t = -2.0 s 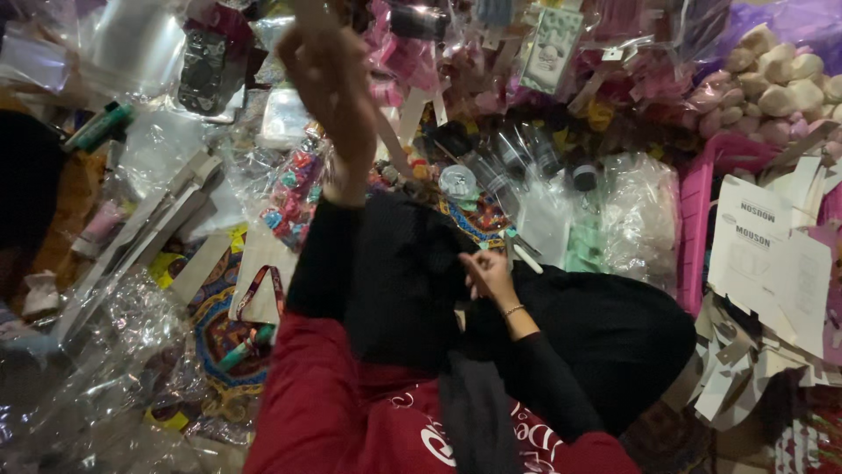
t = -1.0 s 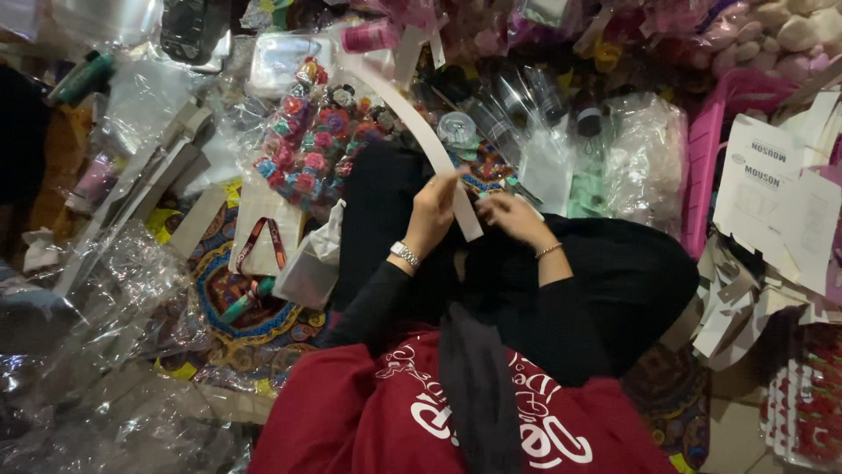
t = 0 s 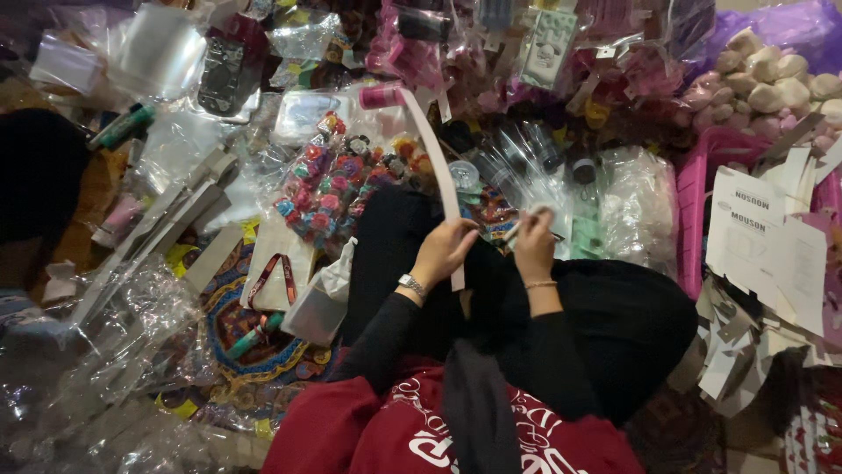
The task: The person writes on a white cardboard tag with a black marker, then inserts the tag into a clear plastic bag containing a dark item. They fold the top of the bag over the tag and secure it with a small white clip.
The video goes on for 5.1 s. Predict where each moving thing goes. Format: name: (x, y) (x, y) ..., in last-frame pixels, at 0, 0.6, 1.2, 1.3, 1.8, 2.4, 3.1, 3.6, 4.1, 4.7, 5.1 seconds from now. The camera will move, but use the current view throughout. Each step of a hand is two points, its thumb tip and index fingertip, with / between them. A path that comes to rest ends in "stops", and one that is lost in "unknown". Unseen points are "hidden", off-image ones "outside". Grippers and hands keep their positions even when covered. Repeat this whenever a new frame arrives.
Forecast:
long white cardboard strip: (442, 178) (448, 175) (457, 191) (436, 189) (400, 183) stops
white marker pen: (526, 226) (517, 244) (551, 241) (573, 238) (503, 255) stops
black marker cap: hidden (475, 236) (451, 227) (446, 225) (423, 216) stops
left hand: (477, 234)/(477, 224) (482, 238)/(476, 236) (466, 238)/(467, 250) (449, 224)/(459, 242) (426, 217)/(440, 218) stops
right hand: (517, 214)/(530, 212) (483, 237)/(487, 231) (518, 233)/(517, 228) (542, 227)/(547, 224) (464, 254)/(469, 252) stops

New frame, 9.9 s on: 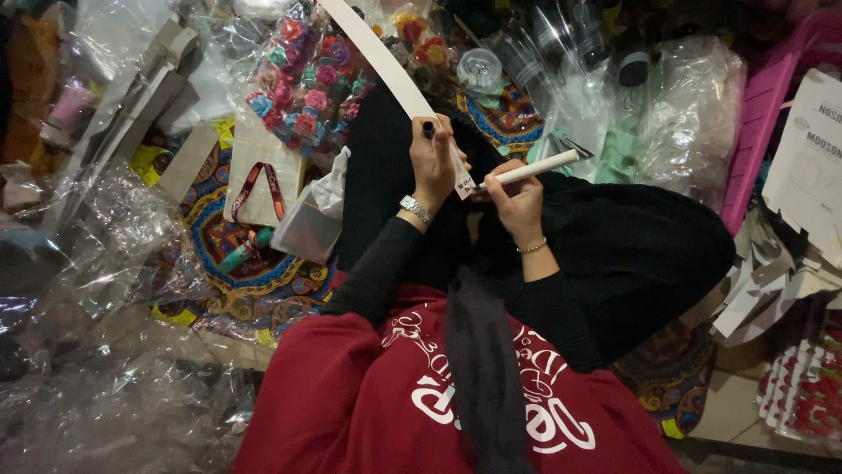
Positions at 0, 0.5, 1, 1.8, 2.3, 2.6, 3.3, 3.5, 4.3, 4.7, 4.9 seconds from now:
long white cardboard strip: (401, 84) (487, 85) (500, 86) (515, 129) (511, 164) stops
white marker pen: (531, 169) (582, 166) (554, 163) (541, 178) stops
black marker cap: (428, 128) (501, 159) (504, 162) hidden hidden hidden hidden hidden hidden hidden hidden
dark bottle in clear bag: (554, 36) (554, 36) (554, 36) (554, 36) (577, 53) (532, 116) (517, 150) (516, 152) (534, 173) stops
left hand: (435, 128)/(447, 130) (510, 168)/(506, 149) (509, 186)/(510, 170) (497, 194)/(488, 155) (506, 223)/(506, 175) (454, 141)/(478, 138) (502, 167)/(495, 130) (508, 165)/(498, 134) (534, 155)/(530, 137) (520, 152)/(528, 132) (522, 147)/(521, 137)
right hand: (485, 174)/(491, 176) (546, 151)/(539, 159) (516, 163)/(522, 171) (560, 125)/(573, 111) (644, 120)/(651, 103) (658, 135)/(668, 129) (575, 142)/(571, 124) (565, 136)/(561, 136) (541, 146)/(539, 140) (548, 144)/(549, 140) (541, 145)/(545, 142)

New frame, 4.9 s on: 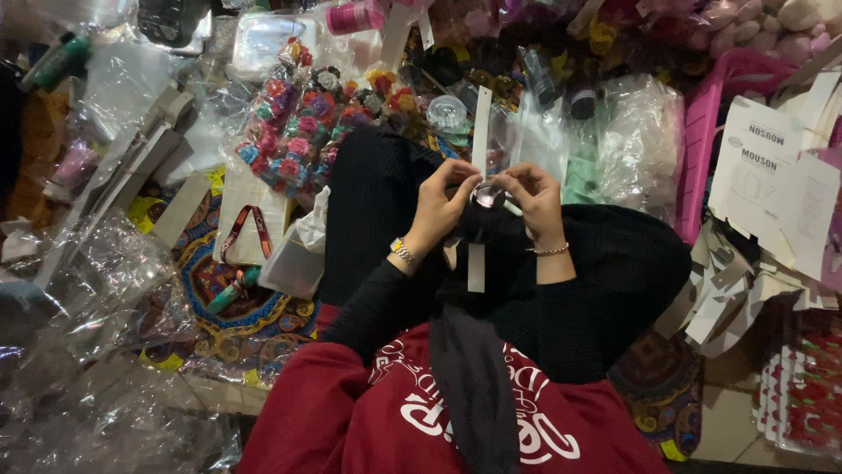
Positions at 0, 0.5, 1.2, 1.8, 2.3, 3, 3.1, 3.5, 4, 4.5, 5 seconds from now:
dark bottle in clear bag: (487, 201) (482, 204) (475, 211) (476, 214) (476, 216) (477, 215) (476, 211) (482, 233) (479, 231) (479, 227) (471, 233)
left hand: (480, 176)/(479, 168) (476, 177)/(474, 174) (478, 186)/(480, 179) (478, 190)/(480, 184) (481, 190)/(482, 184) (449, 200)/(482, 176) (446, 204)/(480, 183) (456, 194)/(477, 187) (474, 206)/(468, 163) (469, 192)/(474, 179) (474, 194)/(473, 177)
right hand: (498, 174)/(502, 171) (493, 178)/(498, 176) (489, 190)/(490, 177) (494, 188)/(493, 177) (488, 189)/(490, 180) (500, 188)/(494, 170) (510, 186)/(496, 167) (513, 190)/(496, 184) (496, 209)/(493, 171) (506, 184)/(505, 174) (496, 192)/(494, 171)

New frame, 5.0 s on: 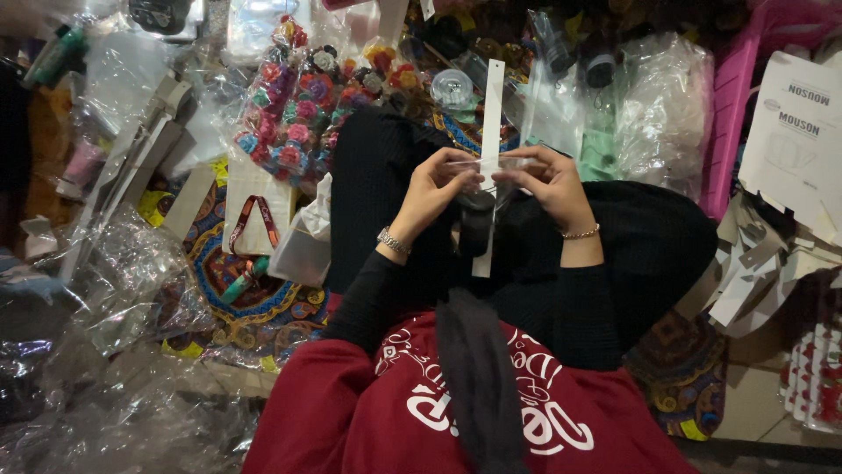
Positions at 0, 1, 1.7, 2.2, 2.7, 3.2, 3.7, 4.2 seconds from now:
long white cardboard strip: (488, 167) (488, 167) (488, 167) (493, 91) (413, 71) (404, 70) (396, 70) (391, 74)
dark bottle in clear bag: (478, 217) (474, 220) (471, 224) (476, 247) (465, 204) (453, 195) stops
left hand: (481, 175)/(479, 158) (455, 186)/(479, 172) (467, 181)/(463, 169) (478, 189)/(471, 163) (435, 153)/(430, 138) (427, 151)/(418, 132) (416, 151)/(405, 130) (417, 147)/(407, 127)
right hand: (503, 173)/(501, 150) (509, 183)/(502, 172) (491, 203)/(504, 182) (482, 180)/(487, 163) (473, 222)/(466, 180) (473, 236)/(458, 180) (469, 229)/(459, 181) (506, 181)/(504, 171)

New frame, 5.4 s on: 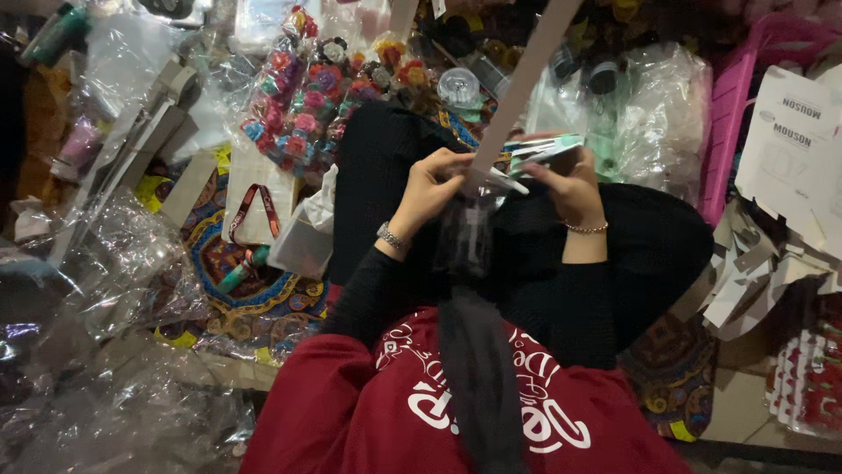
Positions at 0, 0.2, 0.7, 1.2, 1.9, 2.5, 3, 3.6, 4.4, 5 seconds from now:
long white cardboard strip: (524, 76) (544, 82) (528, 76) (501, 75) (479, 70) (516, 114) (520, 119) (519, 118) (523, 110) (523, 110)
mint green stapler: (546, 151) (512, 171) (506, 165) (540, 150) (556, 150) (513, 173) (513, 173) (513, 173) hidden hidden
dark bottle in clear bag: (493, 78) (493, 78) (493, 78) (493, 78) (493, 78) (493, 78) (493, 78) (601, 124) (496, 153) (495, 165)
left hand: (465, 179)/(477, 156) (466, 182)/(480, 160) (490, 196)/(484, 169) (476, 174)/(474, 160) (476, 163)/(468, 126) (479, 196)/(480, 178) (485, 201)/(485, 181) (503, 193)/(491, 146) (478, 162)/(468, 141) (499, 174)/(482, 149)
right hand: (516, 165)/(530, 132) (494, 188)/(503, 151) (487, 174)/(508, 162) (521, 151)/(537, 135) (542, 152)/(550, 142) (518, 153)/(530, 146) (529, 147)/(549, 125) (676, 155)/(704, 132) (577, 148)/(641, 124) (534, 156)/(542, 154)

